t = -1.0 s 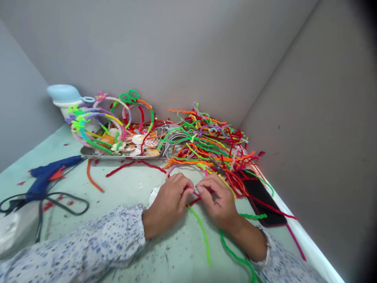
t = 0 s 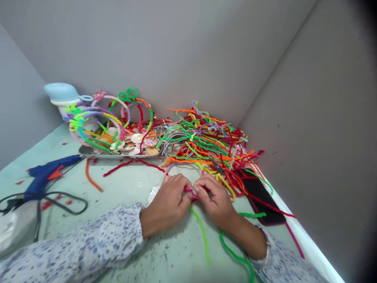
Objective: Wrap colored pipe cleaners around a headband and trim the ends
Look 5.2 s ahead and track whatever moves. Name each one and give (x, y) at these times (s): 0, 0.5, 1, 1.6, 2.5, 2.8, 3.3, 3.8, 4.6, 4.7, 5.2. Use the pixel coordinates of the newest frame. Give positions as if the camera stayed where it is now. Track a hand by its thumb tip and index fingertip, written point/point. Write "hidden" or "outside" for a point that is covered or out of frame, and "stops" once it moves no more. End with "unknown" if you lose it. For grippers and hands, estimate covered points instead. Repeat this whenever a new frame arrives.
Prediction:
pink pipe cleaner: (191, 191) (192, 191) (193, 194) (199, 195) (199, 185) (198, 182) (196, 179) stops
left hand: (190, 192)/(190, 195) (189, 191)/(189, 192) (190, 192)/(189, 194) (191, 192)/(191, 195) (194, 190)/(189, 195) (192, 187)/(190, 194) (190, 186)/(184, 196) (190, 184)/(186, 195) (189, 188)/(192, 183) stops
right hand: (196, 187)/(195, 193) (194, 186)/(194, 193) (194, 188)/(195, 194) (203, 180)/(196, 192) (197, 189)/(195, 191) (196, 189)/(194, 190) (194, 191)/(192, 193) (197, 190)/(194, 193) (199, 184)/(197, 188) stops

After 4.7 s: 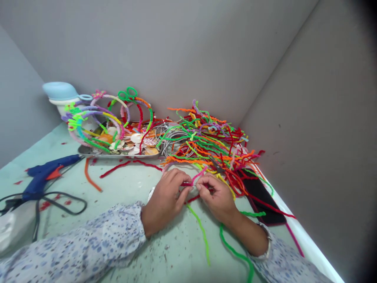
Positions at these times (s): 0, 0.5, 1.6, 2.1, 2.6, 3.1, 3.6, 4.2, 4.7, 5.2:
pink pipe cleaner: (196, 176) (197, 177) (197, 183) (194, 186) (194, 190) (193, 193) (191, 193) (198, 197) (197, 189) (194, 182)
left hand: (189, 188)/(192, 184) (190, 186)/(193, 185) (188, 185)/(191, 189) (189, 185)/(191, 189) (192, 188)/(190, 195) stops
right hand: (198, 184)/(197, 188) (197, 185)/(195, 188) (203, 179)/(201, 182) (198, 185)/(195, 187) (196, 187)/(195, 190) (195, 190)/(196, 195) (192, 191)/(194, 196) (193, 188)/(197, 195) (194, 188)/(195, 194) (195, 192)/(194, 193)

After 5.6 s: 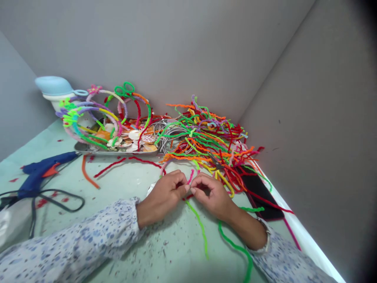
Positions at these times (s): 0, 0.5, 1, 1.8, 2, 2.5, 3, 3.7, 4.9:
pink pipe cleaner: (191, 178) (192, 176) (193, 174) (196, 173) (195, 173) (196, 173) (195, 176) (192, 182) (193, 190)
left hand: (189, 186)/(184, 191) (188, 183)/(184, 192) (188, 182)/(191, 179) (191, 185)/(195, 181) (192, 184)/(196, 182) (191, 184)/(194, 180) (189, 182)/(193, 181) (187, 181)/(190, 185) (191, 185)/(191, 191)
right hand: (192, 189)/(191, 191) (193, 188)/(192, 191) (196, 184)/(195, 187) (196, 184)/(196, 186) (196, 183)/(196, 187) (196, 183)/(196, 186) (197, 183)/(194, 183) (196, 182)/(192, 185) (195, 186)/(196, 192)

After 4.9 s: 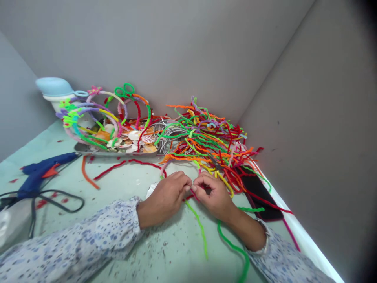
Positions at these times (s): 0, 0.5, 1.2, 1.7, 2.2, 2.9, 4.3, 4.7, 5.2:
pink pipe cleaner: (193, 190) (195, 185) (195, 187) (192, 190) (196, 185) (197, 179) (197, 175) (196, 176) (194, 178)
left hand: (191, 186)/(190, 192) (188, 180)/(192, 181) (189, 179)/(190, 182) (188, 181)/(191, 185) (188, 183)/(191, 188) (188, 183)/(190, 187) (187, 181)/(189, 183) stops
right hand: (194, 187)/(196, 192) (197, 181)/(193, 179) (197, 183)/(191, 180) (196, 186)/(192, 184) (195, 186)/(194, 190) (194, 184)/(197, 190) (195, 184)/(193, 179) stops

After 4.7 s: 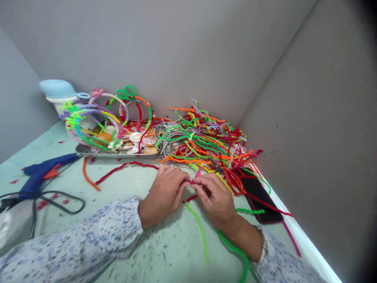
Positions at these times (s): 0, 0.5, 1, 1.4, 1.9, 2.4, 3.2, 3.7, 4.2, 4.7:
pink pipe cleaner: (196, 178) (195, 180) (194, 181) (193, 188) (192, 189) (193, 189) (192, 186) (192, 185) (195, 181) (195, 180)
right hand: (196, 185)/(193, 182) (195, 184)/(193, 182) (195, 184)/(194, 186) (193, 183)/(195, 192) (193, 185)/(200, 195) (192, 184)/(198, 197) (195, 188)/(192, 183) (195, 187)/(193, 186) (194, 185)/(195, 191) (195, 183)/(198, 192)

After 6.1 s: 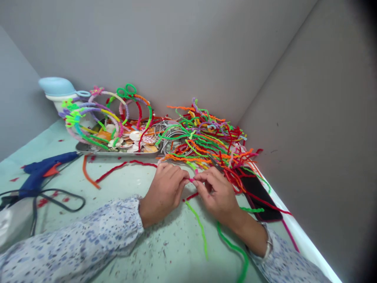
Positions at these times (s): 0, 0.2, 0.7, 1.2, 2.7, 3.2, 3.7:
right hand: (196, 182)/(194, 180) (196, 182)/(194, 181) (194, 181)/(198, 191) (193, 182)/(201, 192) (196, 180)/(198, 190) (202, 181)/(200, 176) (197, 182)/(194, 177)

